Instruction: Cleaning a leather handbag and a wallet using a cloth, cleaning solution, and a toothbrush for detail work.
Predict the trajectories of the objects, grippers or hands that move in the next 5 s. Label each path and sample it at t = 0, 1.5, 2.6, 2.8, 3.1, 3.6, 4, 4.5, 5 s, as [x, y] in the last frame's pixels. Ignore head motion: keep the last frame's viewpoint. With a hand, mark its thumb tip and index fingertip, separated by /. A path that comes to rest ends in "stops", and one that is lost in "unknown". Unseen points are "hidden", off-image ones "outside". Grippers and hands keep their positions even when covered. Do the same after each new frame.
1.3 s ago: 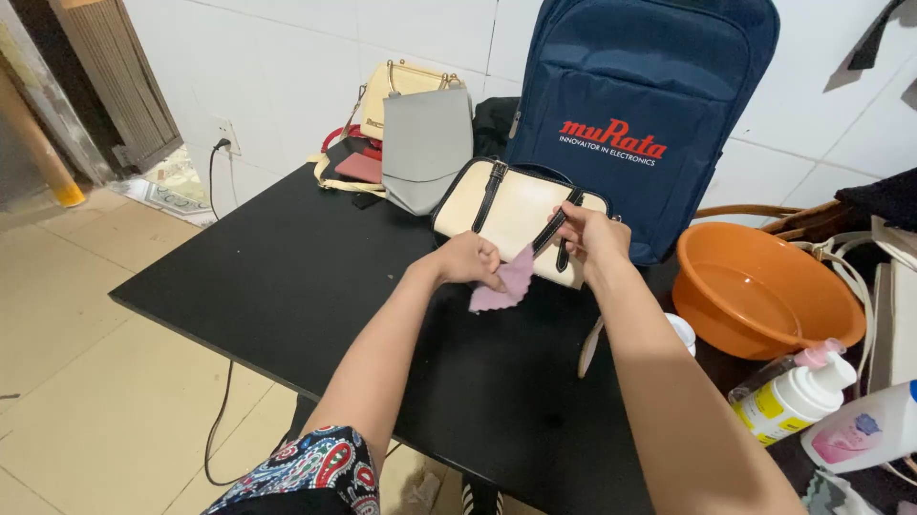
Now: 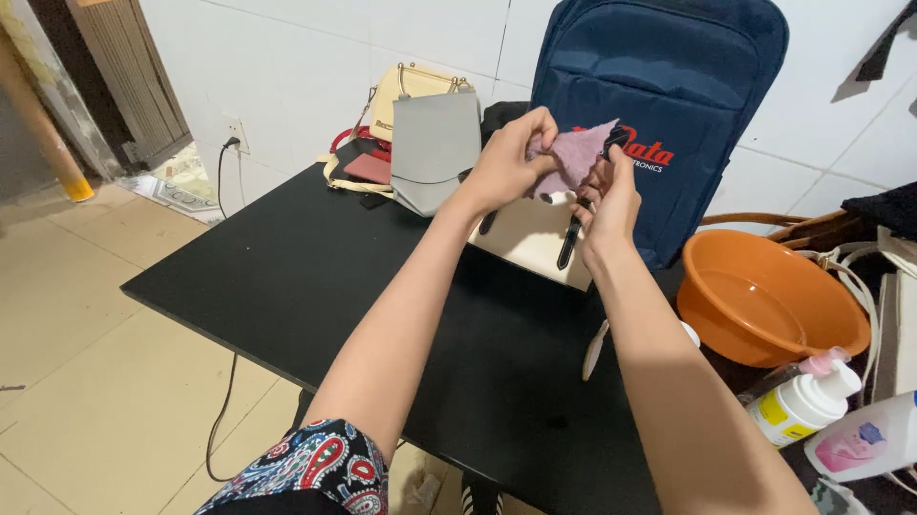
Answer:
cream handbag with black straps: [527, 232] [528, 231] [524, 245] [524, 245] [526, 246] [526, 248] [525, 253] [528, 256] [490, 234]
pink and grey cloth: [573, 157] [503, 186] [580, 110] [580, 111] [595, 93] [556, 149] [532, 177] [505, 196] [476, 151]
left hand: [558, 161]/[548, 148] [490, 192]/[484, 183] [569, 118]/[548, 98] [565, 125]/[544, 105] [581, 103]/[554, 88] [527, 158]/[525, 144] [501, 179]/[506, 173] [495, 201]/[485, 189] [456, 152]/[456, 149]
right hand: [609, 145]/[587, 162] [609, 126]/[610, 137] [616, 95]/[603, 104] [605, 101]/[616, 131] [624, 68]/[642, 110] [652, 37]/[649, 20] [713, 8]/[693, 24] [763, 10]/[771, 47] outside/[689, 33]

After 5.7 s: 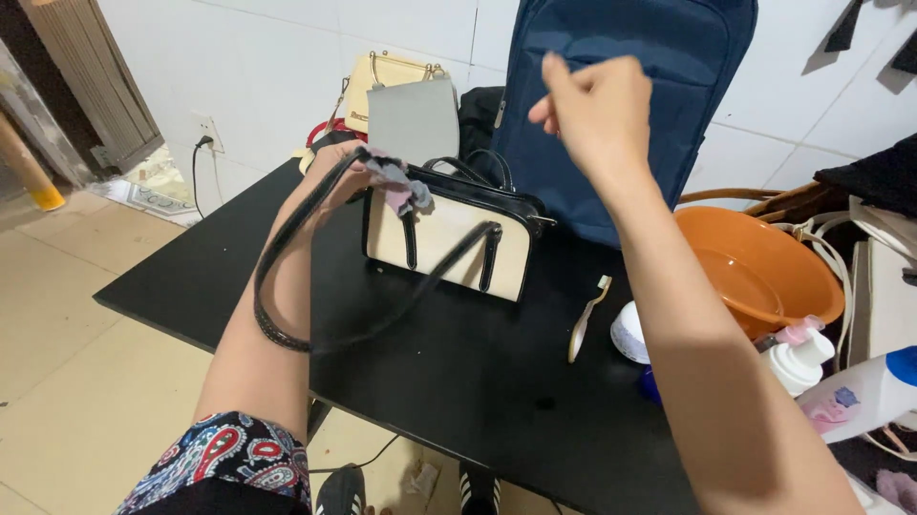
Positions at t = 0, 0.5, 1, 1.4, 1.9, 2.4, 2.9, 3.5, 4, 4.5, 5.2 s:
cream handbag with black straps: [450, 236] [446, 235] [451, 236] [458, 228] [407, 249] [401, 253] [402, 260] [402, 261] [415, 261] [418, 262] [418, 252]
pink and grey cloth: [397, 183] [307, 172] [180, 226] [227, 196] [315, 127] [389, 134] [436, 194] [453, 219] [456, 215] [457, 202] [460, 143]
left hand: [379, 160]/[394, 156] [294, 154]/[289, 156] [154, 220]/[154, 214] [210, 192]/[203, 185] [308, 127]/[290, 104] [393, 131]/[386, 102] [435, 181]/[442, 157] [458, 214]/[470, 195] [465, 211]/[478, 197] [466, 190]/[472, 184] [462, 117]/[462, 120]
right hand: [550, 58]/[540, 129] [525, 203]/[528, 184] [527, 210]/[542, 215] [508, 220]/[537, 216] [410, 229]/[430, 248] [496, 201]/[485, 268] [522, 188]/[510, 207] [497, 114]/[504, 114] [488, 104]/[496, 102] [494, 103]/[498, 104] [493, 128]/[488, 131]

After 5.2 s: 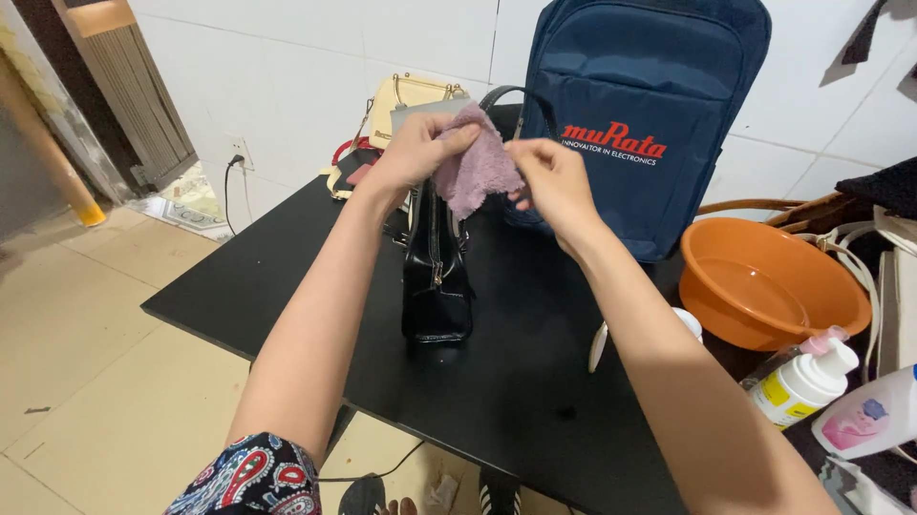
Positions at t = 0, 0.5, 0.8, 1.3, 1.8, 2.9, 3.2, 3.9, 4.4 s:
pink and grey cloth: [477, 162] [477, 160] [478, 158] [483, 90] [478, 59] [459, 111] [467, 104] [507, 140] [550, 120]
left hand: [478, 137]/[479, 140] [481, 130]/[480, 137] [489, 134]/[485, 140] [481, 50]/[478, 81] [461, 8]/[471, 34] [471, 67]/[467, 89] [467, 73]/[475, 91] [511, 119]/[506, 105] [520, 140]/[513, 99]
right hand: [508, 147]/[504, 149] [469, 218]/[473, 211] [467, 209]/[484, 220] [481, 214]/[485, 216] [455, 197]/[471, 193] [427, 237]/[435, 234] [427, 172]/[474, 202] [514, 130]/[518, 158] [565, 115]/[570, 133]

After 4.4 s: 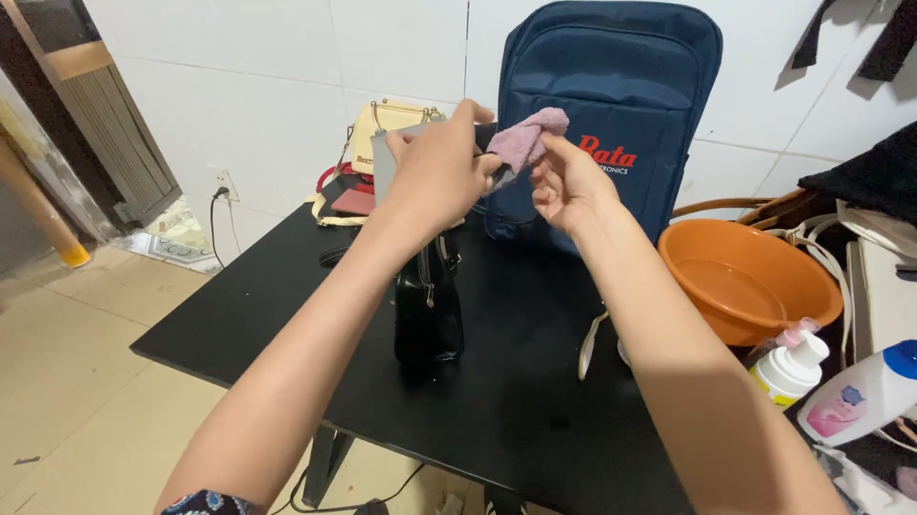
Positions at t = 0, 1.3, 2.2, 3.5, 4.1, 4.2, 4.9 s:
cream handbag with black straps: [428, 298] [392, 269] [439, 266] [469, 273] [452, 279] [455, 279] [428, 270]
pink and grey cloth: [523, 140] [316, 72] [448, 104] [369, 217] [351, 237] [357, 240] [442, 277]
left hand: [494, 163]/[484, 124] [441, 325]/[331, 286] [423, 138]/[436, 77] [256, 141]/[215, 96] [279, 220]/[229, 163] [284, 216]/[227, 160] [233, 267]/[201, 247]
right hand: [538, 135]/[544, 152] [354, 25]/[361, 49] [483, 94]/[477, 128] [413, 232]/[388, 229] [388, 239]/[382, 230] [395, 242]/[391, 235] [476, 261]/[471, 276]

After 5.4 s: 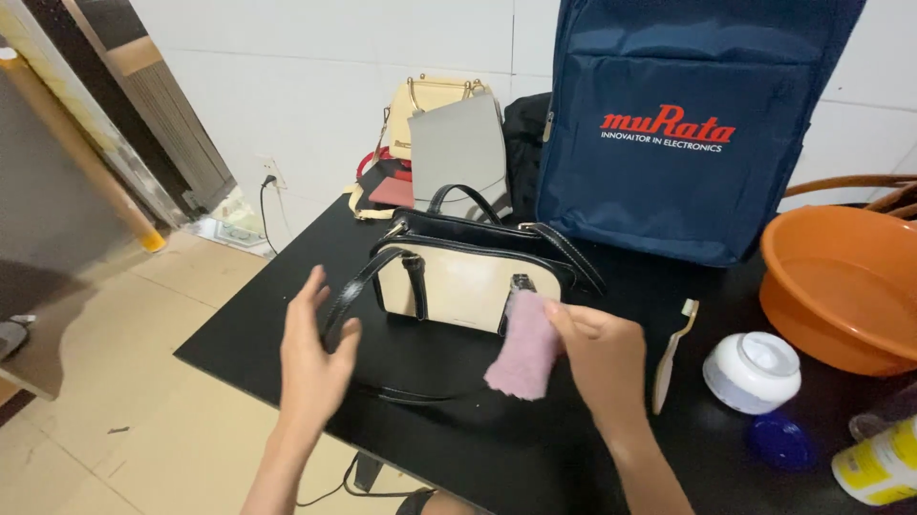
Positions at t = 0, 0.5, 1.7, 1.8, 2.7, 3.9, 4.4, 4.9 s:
cream handbag with black straps: [470, 282] [461, 277] [498, 226] stops
pink and grey cloth: [524, 345] [517, 326] [588, 131] [561, 121] [468, 181] [525, 185] stops
left hand: [354, 329]/[316, 266] [404, 296]/[381, 266] [446, 242]/[416, 230] [443, 247]/[415, 236] [434, 241]/[415, 232] stops
right hand: [541, 303]/[548, 304] [551, 303]/[547, 292] [621, 68]/[614, 66] [585, 62]/[579, 60] [484, 194]/[484, 180] [553, 197]/[545, 186] stops

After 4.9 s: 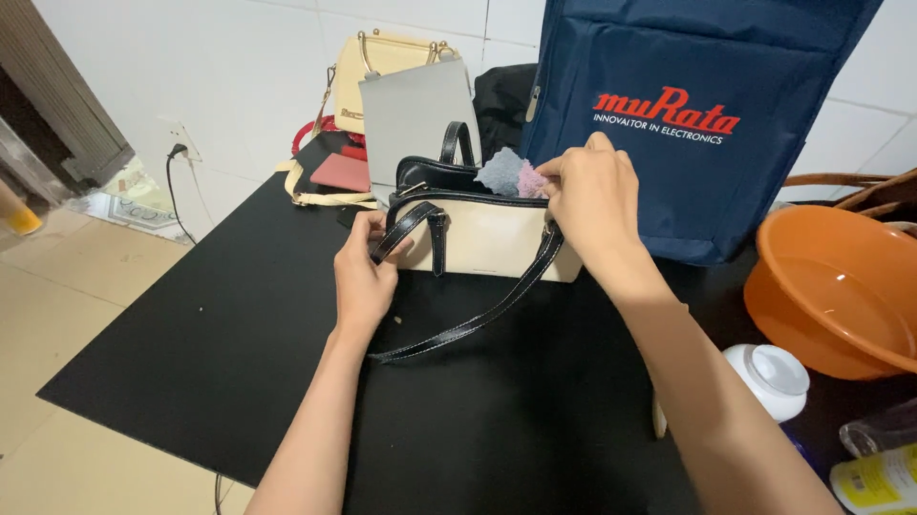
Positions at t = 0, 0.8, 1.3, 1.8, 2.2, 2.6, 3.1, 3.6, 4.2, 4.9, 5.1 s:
cream handbag with black straps: [486, 226] [487, 225] [486, 226] [485, 226] [486, 225] [491, 265] [164, 292] [390, 191] [450, 184] [438, 206] [443, 215]
pink and grey cloth: [514, 175] [516, 175] [513, 172] [514, 174] [514, 173] [540, 207] [225, 221] [632, 261] [611, 269] [589, 277] [598, 277]
left hand: [413, 238]/[389, 227] [415, 239]/[391, 228] [415, 238]/[389, 228] [417, 237]/[393, 229] [412, 239]/[389, 234] [415, 306]/[395, 313] [23, 407]/[20, 350] [287, 183]/[272, 154] [377, 122]/[401, 77] [368, 202]/[349, 189] [369, 215]/[350, 188]
right hand: [550, 190]/[544, 178] [542, 186]/[538, 180] [537, 182]/[538, 175] [542, 184]/[543, 172] [541, 185]/[536, 176] [564, 214]/[558, 202] [261, 243]/[243, 242] [626, 240]/[654, 238] [200, 413]/[184, 420] [608, 276]/[605, 266] [623, 277]/[613, 272]

